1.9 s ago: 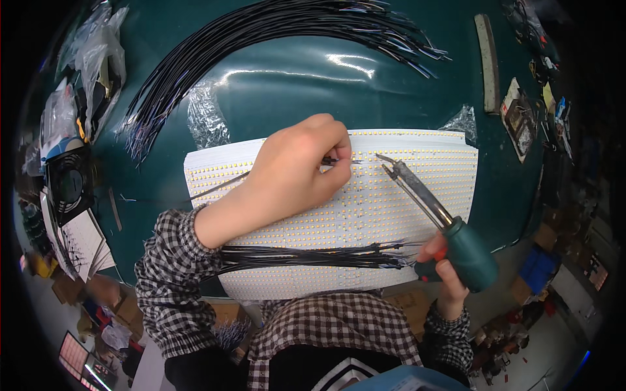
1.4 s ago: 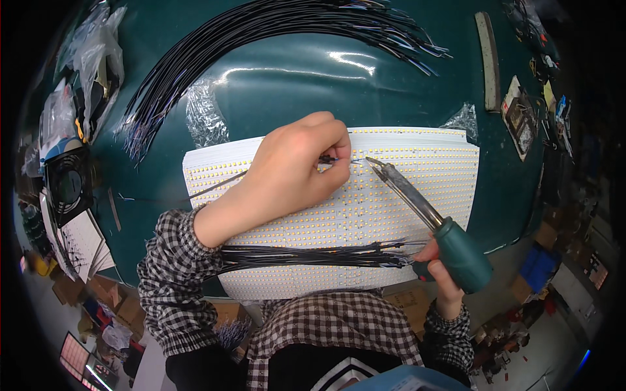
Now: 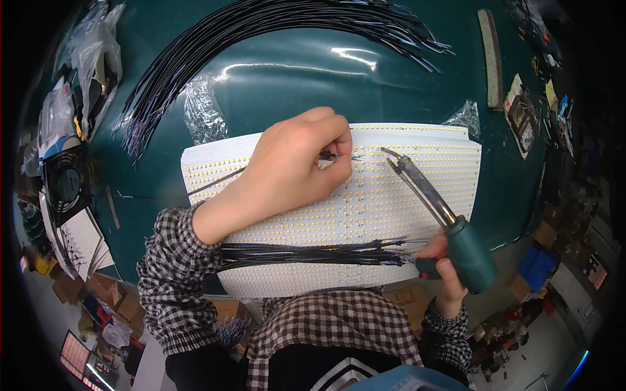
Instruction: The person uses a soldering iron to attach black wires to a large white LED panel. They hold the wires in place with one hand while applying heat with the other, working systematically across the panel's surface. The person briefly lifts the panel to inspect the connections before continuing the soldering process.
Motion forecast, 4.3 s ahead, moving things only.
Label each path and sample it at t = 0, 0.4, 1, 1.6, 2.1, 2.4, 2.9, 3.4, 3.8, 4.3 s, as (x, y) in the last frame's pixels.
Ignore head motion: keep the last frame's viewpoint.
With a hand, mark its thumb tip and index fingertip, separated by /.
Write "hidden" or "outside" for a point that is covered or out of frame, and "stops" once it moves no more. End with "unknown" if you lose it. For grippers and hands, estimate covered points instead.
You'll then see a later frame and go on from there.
green soldering gun: (455, 231) (482, 231) (487, 237) (483, 230) (469, 231) (461, 234) (442, 236) (438, 235) (437, 235) (446, 235)
black wire: hidden (302, 251) (316, 238) (245, 218) (249, 209) stops
left hand: (339, 159)/(337, 152) (344, 256)/(346, 246) (332, 238)/(337, 228) (340, 182)/(337, 172) (338, 170)/(336, 165) (338, 171)/(336, 166) (341, 174)/(336, 169) stops
right hand: (435, 263)/(437, 230) (466, 264)/(459, 224) (465, 271)/(467, 226) (464, 268)/(465, 223) (450, 267)/(449, 226) (441, 268)/(440, 230) (418, 267)/(424, 245) (413, 267)/(419, 252) (411, 267)/(419, 247) (420, 266)/(427, 245)

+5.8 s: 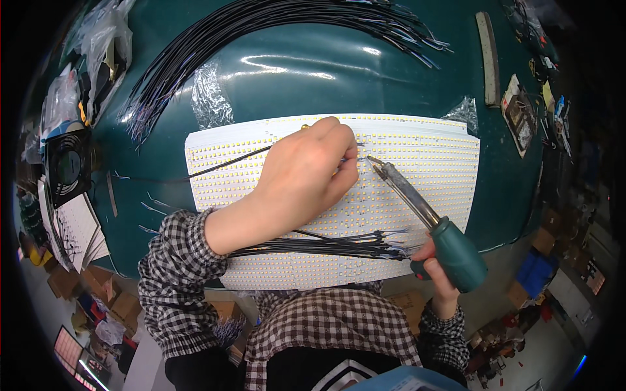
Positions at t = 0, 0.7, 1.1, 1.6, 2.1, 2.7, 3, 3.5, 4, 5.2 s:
green soldering gun: (443, 230) (441, 230) (449, 231) (466, 233) (475, 235) (477, 230) (474, 235) (467, 231) (454, 237) (438, 242)
black wire: (249, 195) (250, 196) (251, 196) (241, 183) stops
black wire: hidden hidden hidden hidden (279, 226) (264, 197) (249, 208) (242, 197) (244, 190) (245, 188)
left hand: (348, 163)/(343, 157) (345, 160)/(343, 154) (345, 161)/(343, 155) (334, 225)/(341, 212) (299, 232)/(294, 230) (280, 211)/(286, 196) (349, 179)/(347, 168) (338, 178)/(336, 172) (344, 175)/(340, 170) (343, 174)/(343, 171)
right hand: (415, 262)/(426, 232) (414, 262)/(423, 236) (427, 262)/(433, 231) (444, 267)/(443, 232) (452, 270)/(456, 228) (457, 263)/(459, 222) (453, 269)/(456, 227) (448, 267)/(444, 228) (434, 270)/(435, 234) (412, 273)/(418, 260)

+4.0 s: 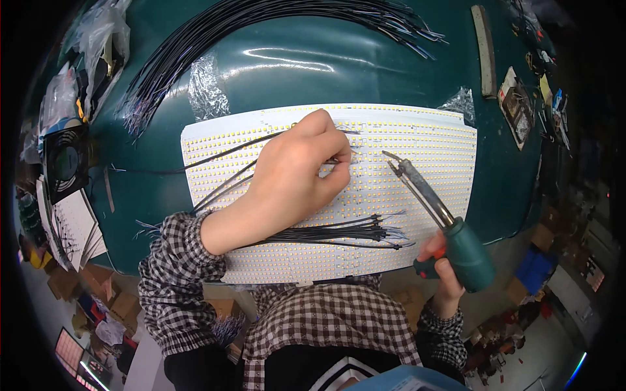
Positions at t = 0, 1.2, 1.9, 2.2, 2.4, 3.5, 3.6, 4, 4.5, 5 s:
green soldering gun: (454, 230) (438, 235) (440, 235) (445, 235) (452, 232) (441, 236) (440, 236) (438, 235) (444, 235) (467, 238)
right hand: (434, 263)/(435, 228) (412, 268)/(417, 254) (414, 267)/(421, 247) (419, 264)/(426, 241) (430, 264)/(431, 232) (414, 267)/(419, 249) (413, 267)/(418, 249) (413, 265)/(418, 249) (418, 267)/(423, 249) (446, 269)/(445, 233)

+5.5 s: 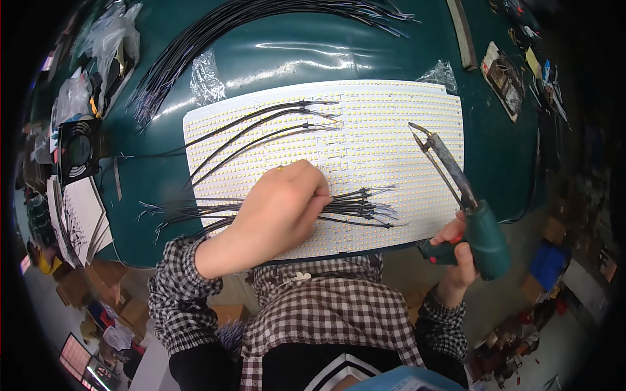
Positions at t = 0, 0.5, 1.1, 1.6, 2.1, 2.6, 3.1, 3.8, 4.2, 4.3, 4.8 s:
green soldering gun: (477, 213) (480, 208) (474, 204) (461, 209) (444, 218) (444, 219) (438, 223) (433, 222) (439, 223) (442, 223) (448, 219)
black wire: (274, 202) (279, 198) (244, 189) (236, 182) (236, 180) (235, 174) stops
left hand: (320, 204)/(317, 196) (334, 195)/(331, 188) (321, 169)/(319, 165) (327, 153)/(321, 147) (327, 155)/(321, 150) (325, 152)/(322, 148) (325, 153)/(323, 147) (325, 152)/(325, 148) stops
right hand: (456, 249)/(457, 207) (459, 245)/(458, 202) (453, 242)/(453, 202) (443, 244)/(439, 209) (420, 250)/(428, 224) (421, 252)/(426, 229) (412, 258)/(419, 235) (408, 256)/(416, 237) (411, 257)/(419, 235) (414, 258)/(421, 235) (423, 252)/(430, 222)

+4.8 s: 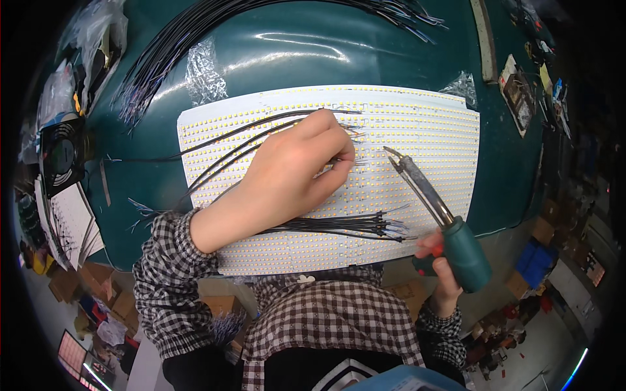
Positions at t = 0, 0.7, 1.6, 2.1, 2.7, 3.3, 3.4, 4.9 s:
green soldering gun: (452, 230) (457, 230) (442, 233) (440, 232) (445, 233) (473, 225) (494, 225) (506, 202)
black wire: (238, 182) (241, 182) (241, 181) (242, 180) (242, 180) hidden hidden (233, 160)
left hand: (342, 163)/(340, 159) (346, 159)/(343, 153) (344, 159)/(342, 153) (347, 162)/(343, 154) (344, 158)/(342, 154) (331, 173)/(336, 151) (303, 177)/(307, 153) (294, 173)/(290, 163)
right hand: (427, 261)/(434, 230) (435, 263)/(434, 231) (414, 266)/(423, 240) (413, 264)/(422, 241) (418, 265)/(428, 237) (463, 258)/(454, 222) (488, 252)/(473, 219) (507, 219)/(489, 196)

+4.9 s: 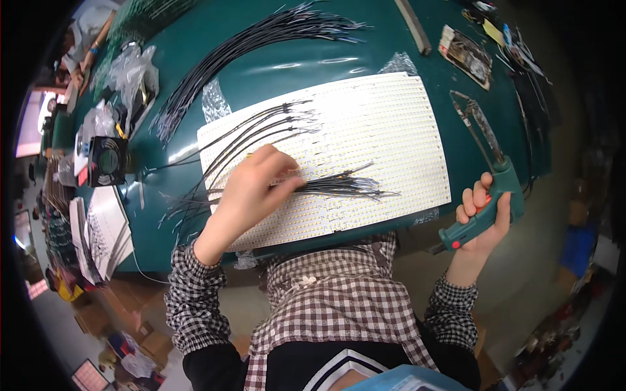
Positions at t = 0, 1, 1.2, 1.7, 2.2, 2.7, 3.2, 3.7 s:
green soldering gun: (502, 176) (499, 174) (492, 175) (481, 181) (465, 194) (443, 215) (436, 218) (434, 216)
black wire: (279, 188) (249, 195) (248, 194) (243, 194) (244, 190) (244, 190) (244, 190) hidden
left hand: (293, 179)/(288, 171) (318, 174)/(313, 168) (317, 168)/(314, 162) (323, 165)/(318, 159) stops
right hand: (509, 193)/(484, 176) (510, 205)/(476, 184) (503, 210)/(470, 187) (488, 216)/(459, 194) (462, 233)/(444, 202) (423, 253)/(426, 222) (413, 257)/(419, 231) (413, 254)/(418, 231)

